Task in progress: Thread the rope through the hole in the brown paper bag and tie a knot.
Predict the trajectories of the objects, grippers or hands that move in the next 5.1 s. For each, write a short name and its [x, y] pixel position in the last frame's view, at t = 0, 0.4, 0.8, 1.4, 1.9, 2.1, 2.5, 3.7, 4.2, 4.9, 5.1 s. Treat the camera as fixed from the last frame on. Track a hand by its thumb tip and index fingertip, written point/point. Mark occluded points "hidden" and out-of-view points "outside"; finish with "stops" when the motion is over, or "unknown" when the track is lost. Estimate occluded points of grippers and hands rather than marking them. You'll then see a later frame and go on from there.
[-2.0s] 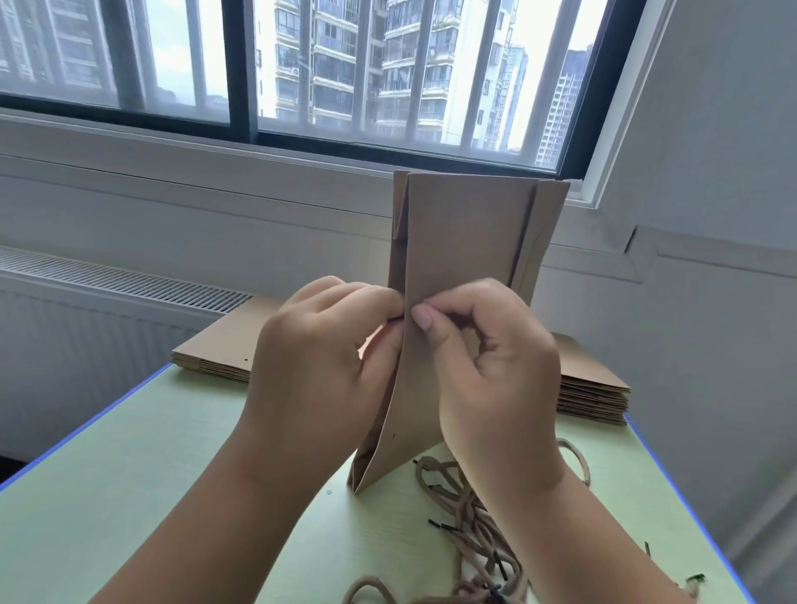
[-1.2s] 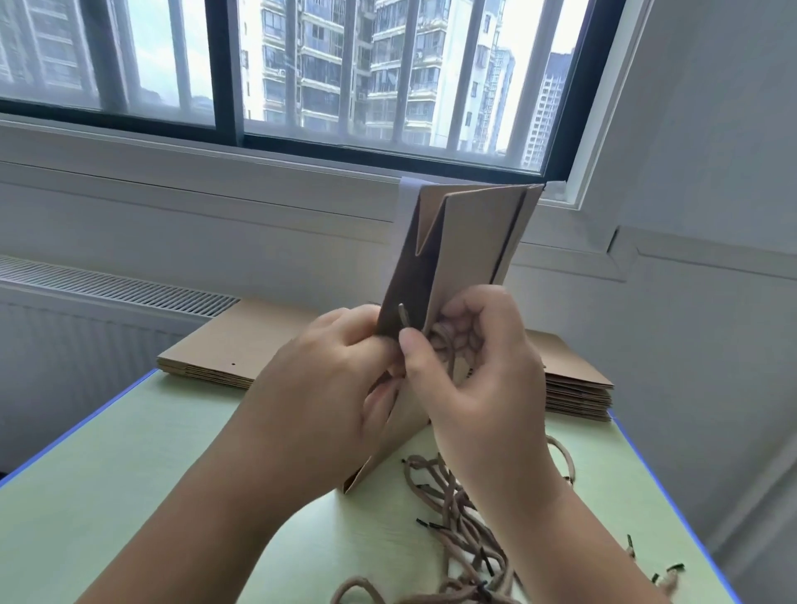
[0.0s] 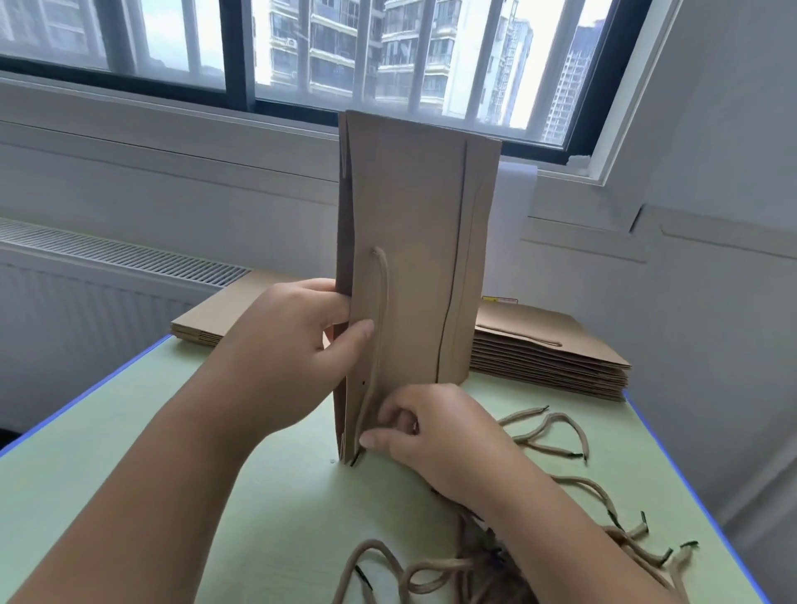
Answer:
brown paper bag: [411, 274] [431, 273] [422, 270] [443, 268] [449, 270] [451, 265] [464, 271] [475, 277] [477, 267] [626, 257] [629, 265]
brown rope with black tips: [380, 336] [396, 339] [407, 330] [420, 327] [432, 327] [439, 320] [441, 322] [429, 333] [441, 299] [498, 297] [511, 296]
left hand: [365, 318]/[348, 354] [383, 330]/[368, 355] [374, 376]/[379, 377] [381, 373]/[391, 394] [382, 375]/[385, 391] [391, 365]/[395, 384] [399, 329]/[398, 336] [428, 318]/[404, 334] [418, 353]/[437, 340] [562, 210]/[591, 204] [583, 201]/[590, 197]
right hand: [357, 434]/[381, 429] [378, 429]/[397, 446] [401, 396]/[399, 409] [395, 390]/[400, 396] [379, 383]/[412, 395] [390, 390]/[420, 395] [389, 396]/[400, 385] [374, 397]/[395, 391] [393, 385]/[430, 389] [699, 201]/[676, 200] [758, 219]/[730, 220]

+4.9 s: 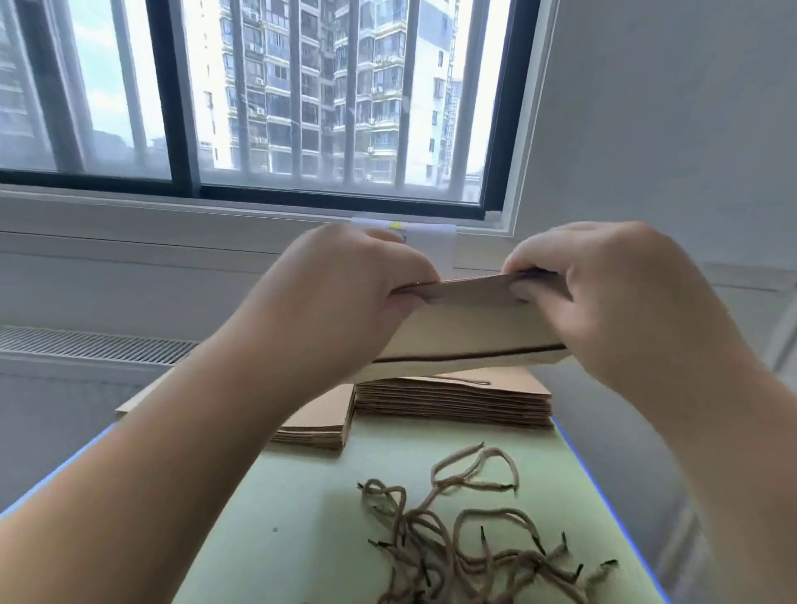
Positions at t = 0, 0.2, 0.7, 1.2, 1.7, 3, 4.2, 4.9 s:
brown paper bag: [473, 324] [484, 327] [465, 357] [438, 354] [442, 361] [443, 365] [430, 372] [430, 372]
brown rope with black tips: [412, 357] [429, 353] [466, 345] [444, 357] [442, 373] stops
brown rope with black tips: hidden hidden hidden hidden hidden hidden [422, 407] [399, 439]
left hand: [420, 293]/[440, 287] [438, 283]/[444, 279] [411, 342]/[417, 350] [388, 362]/[400, 361] [431, 405]/[425, 356] [447, 430]/[436, 377] [376, 428]/[372, 445] [391, 435]/[375, 434]
right hand: [517, 277]/[503, 277] [570, 283]/[554, 284] [516, 357]/[512, 362] [485, 372]/[472, 369] [461, 402]/[450, 368] [472, 398]/[453, 379] [451, 402]/[446, 408] [400, 445]/[383, 439]

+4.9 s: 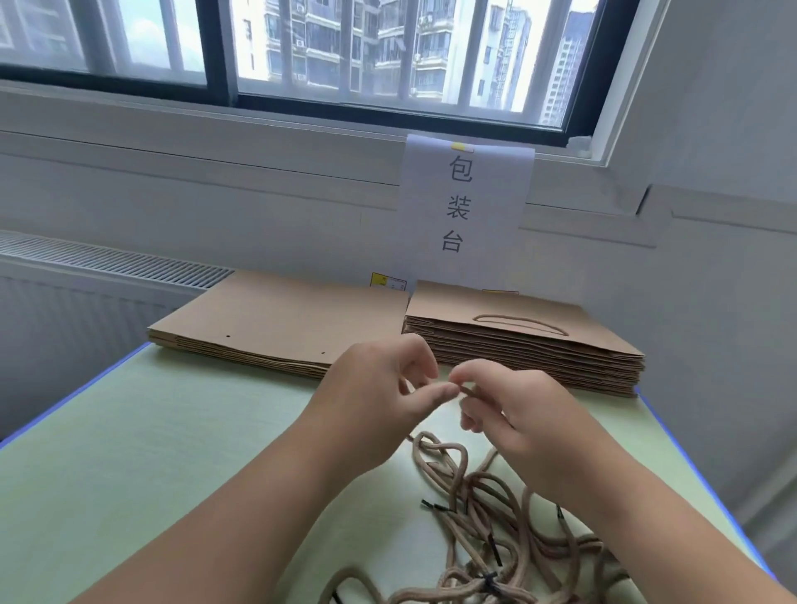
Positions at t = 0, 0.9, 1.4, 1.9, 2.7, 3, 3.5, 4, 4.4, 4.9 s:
brown paper bag: [289, 319] [268, 309] [269, 294] [271, 298] [404, 236] [472, 200] [519, 218] [502, 225] [488, 243] [464, 259]
brown rope with black tips: [466, 391] [481, 394] [477, 397] [476, 400] [539, 386] [551, 382] [559, 397] [551, 403] [552, 407] [533, 390]
left hand: [457, 385]/[437, 382] [350, 347]/[332, 333] [303, 314]/[304, 315] [289, 301]/[280, 329] [349, 311]/[318, 345] [374, 325]/[344, 354] [387, 321]/[383, 233] [373, 312]/[353, 237] [369, 302]/[366, 245] [351, 269]/[367, 233]
right hand: [465, 398]/[446, 388] [485, 398]/[471, 410] [480, 402]/[469, 412] [479, 404]/[465, 413] [529, 350]/[519, 345] [545, 344]/[540, 337] [558, 341]/[544, 344] [545, 347]/[530, 350] [548, 347]/[532, 353] [534, 337]/[520, 339]

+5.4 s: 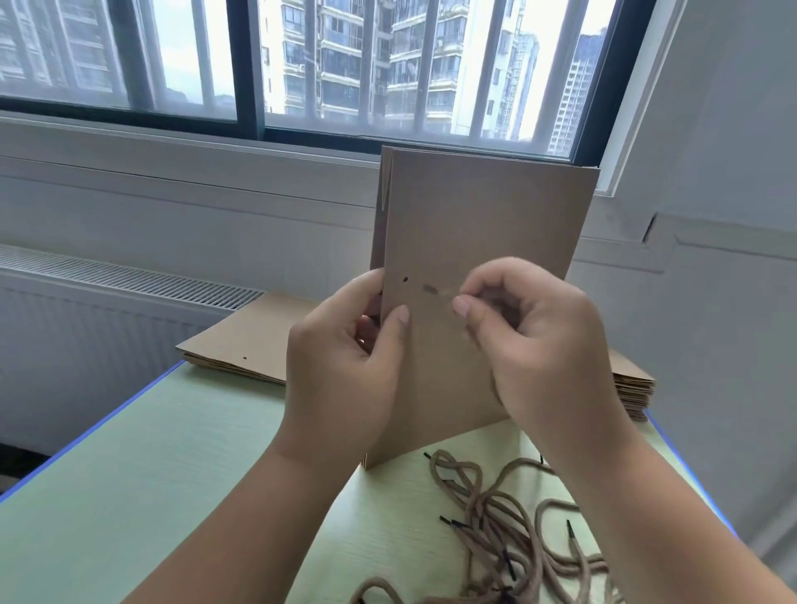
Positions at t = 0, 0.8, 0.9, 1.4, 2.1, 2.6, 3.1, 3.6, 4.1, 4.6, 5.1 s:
brown rope with black tips: [493, 380] [438, 442] [438, 442] [430, 504] [443, 403] [454, 354] [482, 321] [460, 352] [498, 399] [476, 381] [468, 399]
left hand: [400, 309]/[422, 280] [403, 316]/[428, 276] [404, 316]/[429, 279] [395, 319]/[421, 291] [397, 320]/[420, 290] [399, 320]/[385, 233] [405, 318]/[389, 230] [400, 325]/[432, 307] [414, 322]/[427, 319] [414, 324]/[403, 253] [411, 325]/[458, 289]
right hand: [454, 304]/[457, 312] [438, 290]/[430, 290] [435, 291]/[426, 294] [435, 495]/[423, 487] [447, 380]/[399, 377] [445, 305]/[452, 326] [411, 299]/[453, 364] [416, 351]/[476, 395] [429, 312]/[445, 350] [448, 287]/[447, 296] [445, 287]/[453, 295]

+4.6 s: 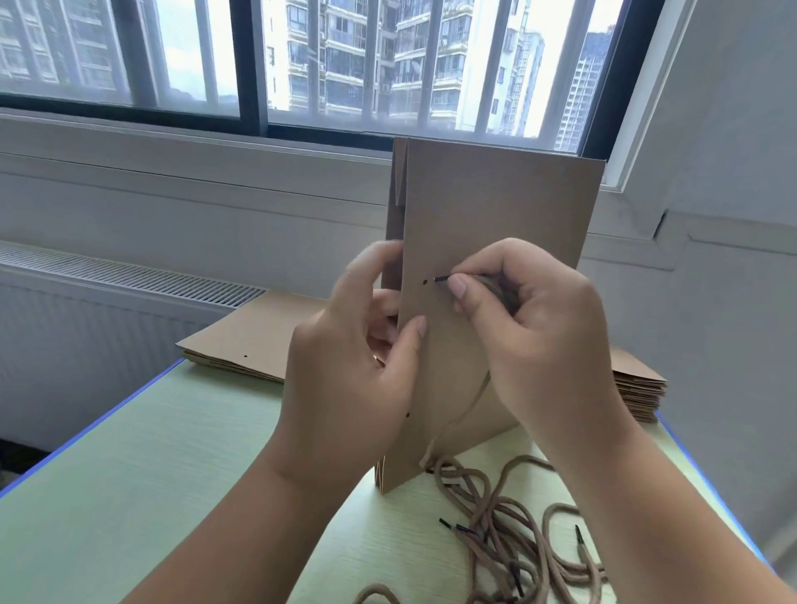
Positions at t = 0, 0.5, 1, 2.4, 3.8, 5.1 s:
brown paper bag: [479, 296] [485, 298] [474, 299] [452, 302] [460, 299] [473, 304]
brown rope with black tips: [483, 380] [475, 400] [472, 406] [440, 373] [488, 352] [522, 347]
left hand: [418, 321]/[406, 247] [415, 321]/[464, 284] [426, 297]/[453, 300] [392, 386]/[422, 401] [398, 397]/[431, 413] [422, 394]/[423, 413]
right hand: [454, 282]/[453, 292] [450, 282]/[458, 290] [455, 292]/[453, 305] [442, 477]/[455, 475] [443, 427]/[450, 442] [439, 414]/[477, 421]

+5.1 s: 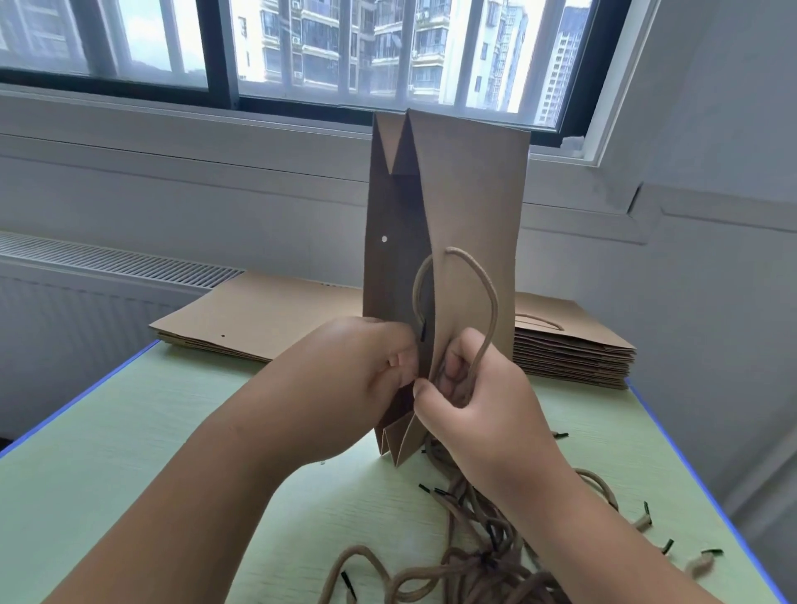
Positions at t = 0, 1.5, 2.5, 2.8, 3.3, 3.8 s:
brown paper bag: [448, 274] [458, 283] [532, 215] [571, 281] [508, 185] [439, 261]
brown rope with black tips: [493, 311] [456, 289] [416, 294] hidden hidden hidden
left hand: [399, 365]/[400, 382] [436, 323]/[451, 307] [395, 261]/[407, 271] [354, 258]/[390, 265] [362, 273]/[380, 244] [362, 304]/[356, 318]
right hand: [416, 383]/[452, 388] [397, 383]/[413, 368] [627, 275]/[632, 306] [721, 245]/[689, 239] [594, 292]/[614, 262] [511, 364]/[506, 369]

